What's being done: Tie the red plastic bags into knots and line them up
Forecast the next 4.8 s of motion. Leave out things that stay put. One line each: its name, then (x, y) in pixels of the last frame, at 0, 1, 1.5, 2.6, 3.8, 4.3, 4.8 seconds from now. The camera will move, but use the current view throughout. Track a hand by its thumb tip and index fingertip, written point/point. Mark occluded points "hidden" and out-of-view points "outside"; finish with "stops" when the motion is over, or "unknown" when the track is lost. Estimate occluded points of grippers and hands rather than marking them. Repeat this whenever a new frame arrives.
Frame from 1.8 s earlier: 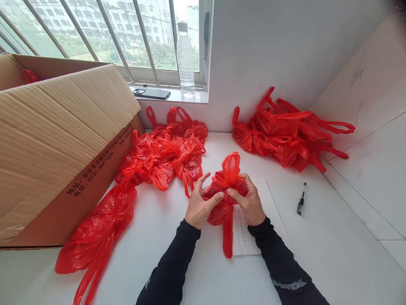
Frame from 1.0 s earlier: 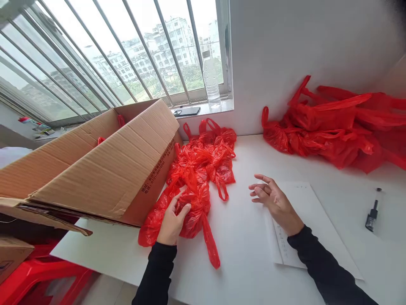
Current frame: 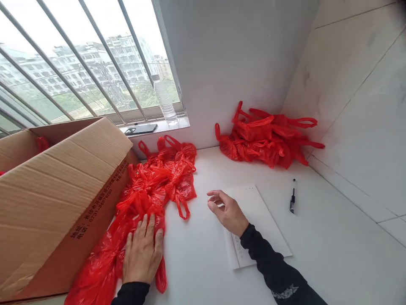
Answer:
knotted red plastic bag: (146, 227) (144, 240) stops
knotted red plastic bag: (255, 129) (251, 135) (228, 118) (198, 193) (205, 193) (198, 194) (205, 194)
left hand: (160, 232)/(154, 215) (159, 244)/(162, 230) (150, 247)/(152, 239) (193, 200)/(199, 194) (203, 200)/(203, 194) (199, 201)/(195, 191) (209, 208)/(202, 192)
right hand: (211, 203)/(208, 197) (243, 146)/(243, 135) (233, 118)/(233, 108) (211, 194)/(212, 192) (216, 202)/(222, 203) (226, 190)/(228, 190) (222, 193)/(222, 189)

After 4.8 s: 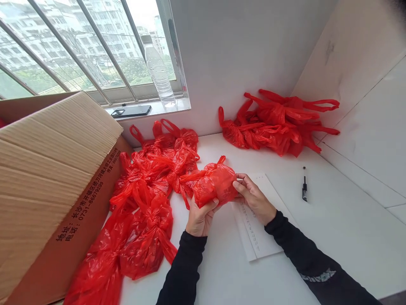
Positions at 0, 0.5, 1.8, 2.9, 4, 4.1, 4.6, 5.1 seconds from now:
knotted red plastic bag: (215, 185) (213, 182) (213, 190) (214, 192) stops
left hand: (220, 200)/(209, 182) (200, 189)/(199, 178) (207, 192)/(201, 180) (220, 198)/(213, 191) (211, 197)/(209, 186) (211, 196)/(208, 184) (222, 201)/(213, 184) (225, 203)/(215, 185)
right hand: (235, 182)/(231, 179) (239, 179)/(238, 180) (238, 197)/(229, 203) (227, 195)/(232, 193) (230, 193)/(227, 190) (230, 193)/(227, 191) (236, 184)/(225, 189) (233, 189)/(233, 190)

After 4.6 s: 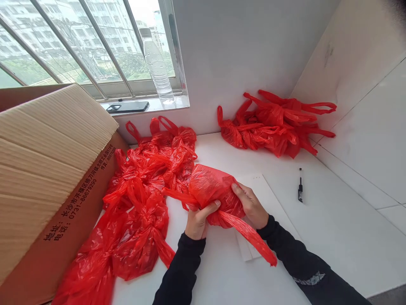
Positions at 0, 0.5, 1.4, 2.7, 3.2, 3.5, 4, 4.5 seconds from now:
knotted red plastic bag: (214, 194) (214, 193) (215, 198) (221, 186) (220, 187) (214, 187) (213, 187) (218, 186)
left hand: (220, 202)/(211, 184) (222, 203)/(212, 185) (217, 195)/(210, 186) (207, 196)/(220, 186) (217, 196)/(217, 192) (209, 193)/(207, 183) (217, 198)/(210, 187) (223, 203)/(216, 186)
right hand: (234, 184)/(222, 189) (231, 189)/(230, 191) (230, 192)/(233, 181) (222, 207)/(224, 174) (239, 182)/(232, 176) (226, 198)/(225, 179) (221, 208)/(225, 177) (229, 194)/(228, 179)

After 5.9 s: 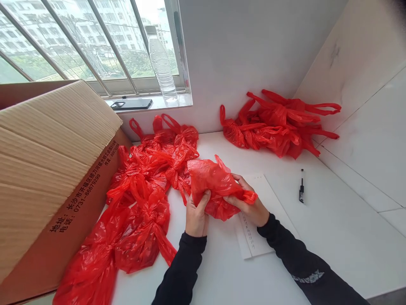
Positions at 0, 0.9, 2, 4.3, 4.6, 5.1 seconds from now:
knotted red plastic bag: (214, 187) (224, 184) (210, 190) (220, 181) (217, 186) (214, 187)
left hand: (211, 191)/(204, 179) (215, 195)/(210, 182) (217, 196)/(209, 184) unknown
right hand: (226, 197)/(226, 178) (241, 181)/(242, 172) (231, 188)/(224, 186) (230, 191)/(231, 176) (228, 192)/(228, 180) (225, 193)/(230, 174)

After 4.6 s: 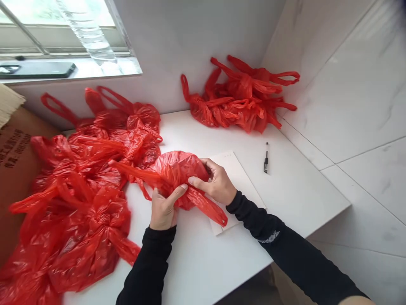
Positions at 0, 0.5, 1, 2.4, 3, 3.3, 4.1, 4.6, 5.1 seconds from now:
knotted red plastic bag: (178, 176) (173, 178) (172, 176) (184, 191) (172, 180) (181, 166) (161, 199) (134, 229) (139, 226)
left hand: (188, 183)/(176, 169) (183, 184)/(171, 171) (182, 186)/(173, 173) (181, 187)/(184, 181) (162, 186)/(173, 166) (162, 185)/(170, 167) (153, 197)/(148, 181) (145, 237)/(128, 208) (164, 218)/(157, 194)
right hand: (191, 180)/(192, 167) (189, 182)/(194, 160) (197, 182)/(197, 177) (198, 168)/(194, 164) (182, 195)/(186, 160) (200, 170)/(187, 169) (194, 188)/(178, 176) (196, 175)/(187, 171) (195, 175)/(186, 172)

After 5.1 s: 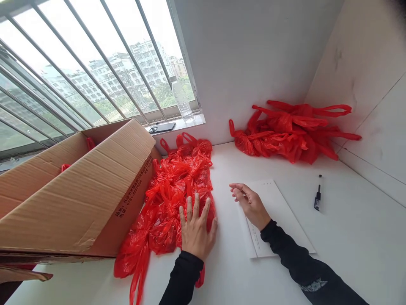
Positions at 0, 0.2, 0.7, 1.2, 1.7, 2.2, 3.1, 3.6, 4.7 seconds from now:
knotted red plastic bag: (197, 216) (195, 214) (187, 216) stops
small knotted red plastic bag: (245, 142) (245, 142) (245, 142) (245, 142) (245, 142) (245, 142) (231, 188) (239, 199) (237, 194)
left hand: (211, 218)/(208, 199) (205, 213)/(203, 195) (204, 212)/(200, 196) (222, 196)/(223, 187) (232, 188)/(236, 187) (228, 186)/(234, 186) (211, 181)/(218, 178) (230, 187)/(230, 182) (221, 181)/(226, 180)
right hand: (235, 190)/(230, 187) (235, 189)/(229, 187) (234, 190)/(228, 188) (234, 189)/(228, 188) (242, 182)/(238, 182) (242, 151)/(242, 146) (233, 175)/(230, 175) (236, 184)/(238, 172) (245, 178)/(243, 171)

